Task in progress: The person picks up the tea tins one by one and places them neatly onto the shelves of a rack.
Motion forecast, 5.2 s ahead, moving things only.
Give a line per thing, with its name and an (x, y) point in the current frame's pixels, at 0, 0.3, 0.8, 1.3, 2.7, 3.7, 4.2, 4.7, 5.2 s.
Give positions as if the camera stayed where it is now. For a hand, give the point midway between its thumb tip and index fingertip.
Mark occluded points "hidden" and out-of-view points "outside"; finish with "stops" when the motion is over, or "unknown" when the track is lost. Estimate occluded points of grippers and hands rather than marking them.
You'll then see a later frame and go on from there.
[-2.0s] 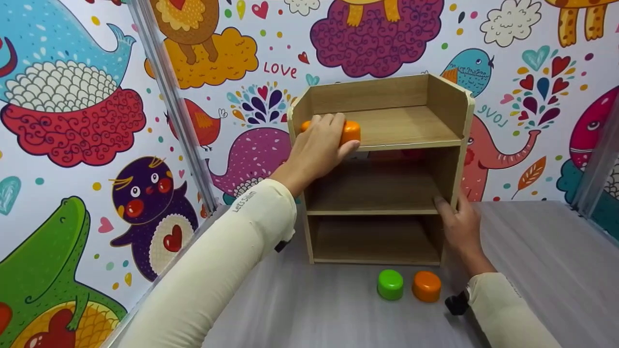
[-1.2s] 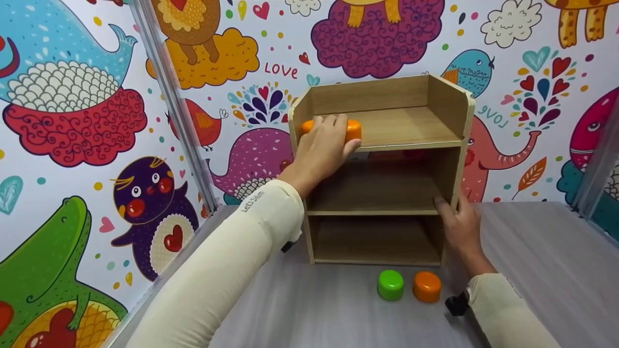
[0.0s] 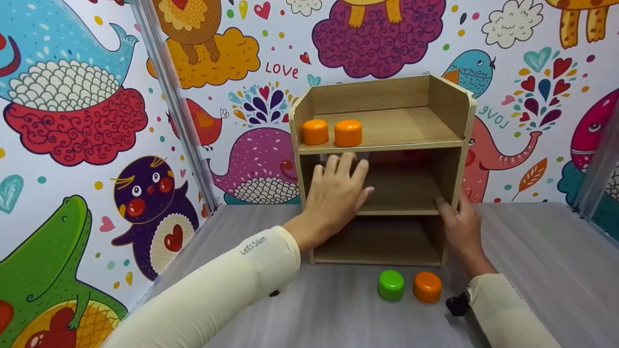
green tea tin: (391, 285) (391, 285) (391, 285) (391, 285) (392, 282) (396, 269) (398, 258) (395, 235) (390, 212)
left hand: (369, 179) (379, 209) (391, 251) (402, 275) (405, 294) (406, 276) (410, 265) (407, 241) (402, 216)

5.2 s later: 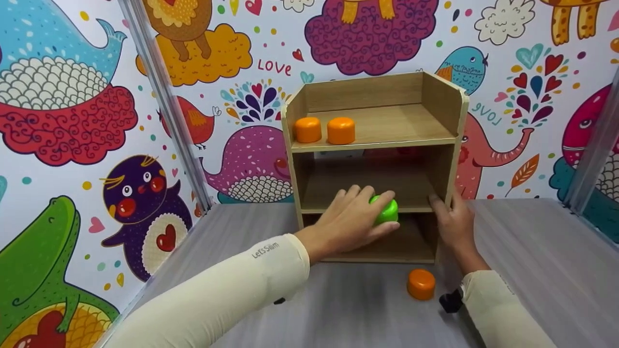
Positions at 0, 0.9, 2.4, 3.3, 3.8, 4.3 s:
green tea tin: (384, 210) (381, 174) (376, 119) (372, 125) stops
left hand: (396, 214) (395, 178) (390, 119) (385, 126) (383, 127) (380, 129)

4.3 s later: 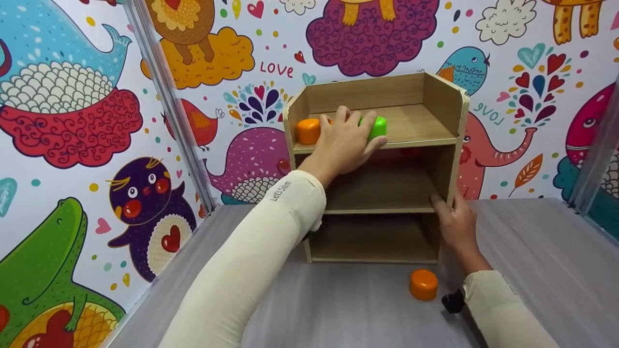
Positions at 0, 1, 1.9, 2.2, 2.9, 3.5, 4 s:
left hand: (381, 130) (404, 152) (426, 241) (435, 261) (439, 283) (437, 291) (436, 294)

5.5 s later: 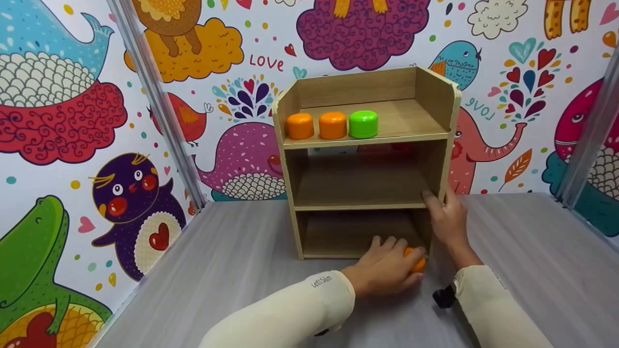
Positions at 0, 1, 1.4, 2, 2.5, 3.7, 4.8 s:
orange tea tin: (413, 260) (409, 229) (408, 224) (412, 203) (415, 186) (413, 131) (403, 120)
left hand: (424, 268) (420, 239) (419, 233) (422, 211) (425, 194) (427, 136) (417, 122)

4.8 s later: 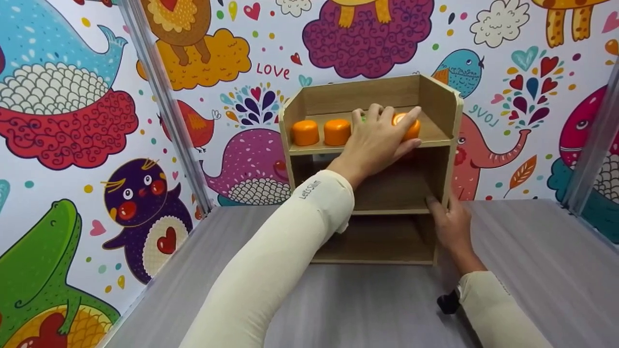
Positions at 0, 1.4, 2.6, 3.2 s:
left hand: (420, 129) (411, 128) (409, 127) (409, 154)

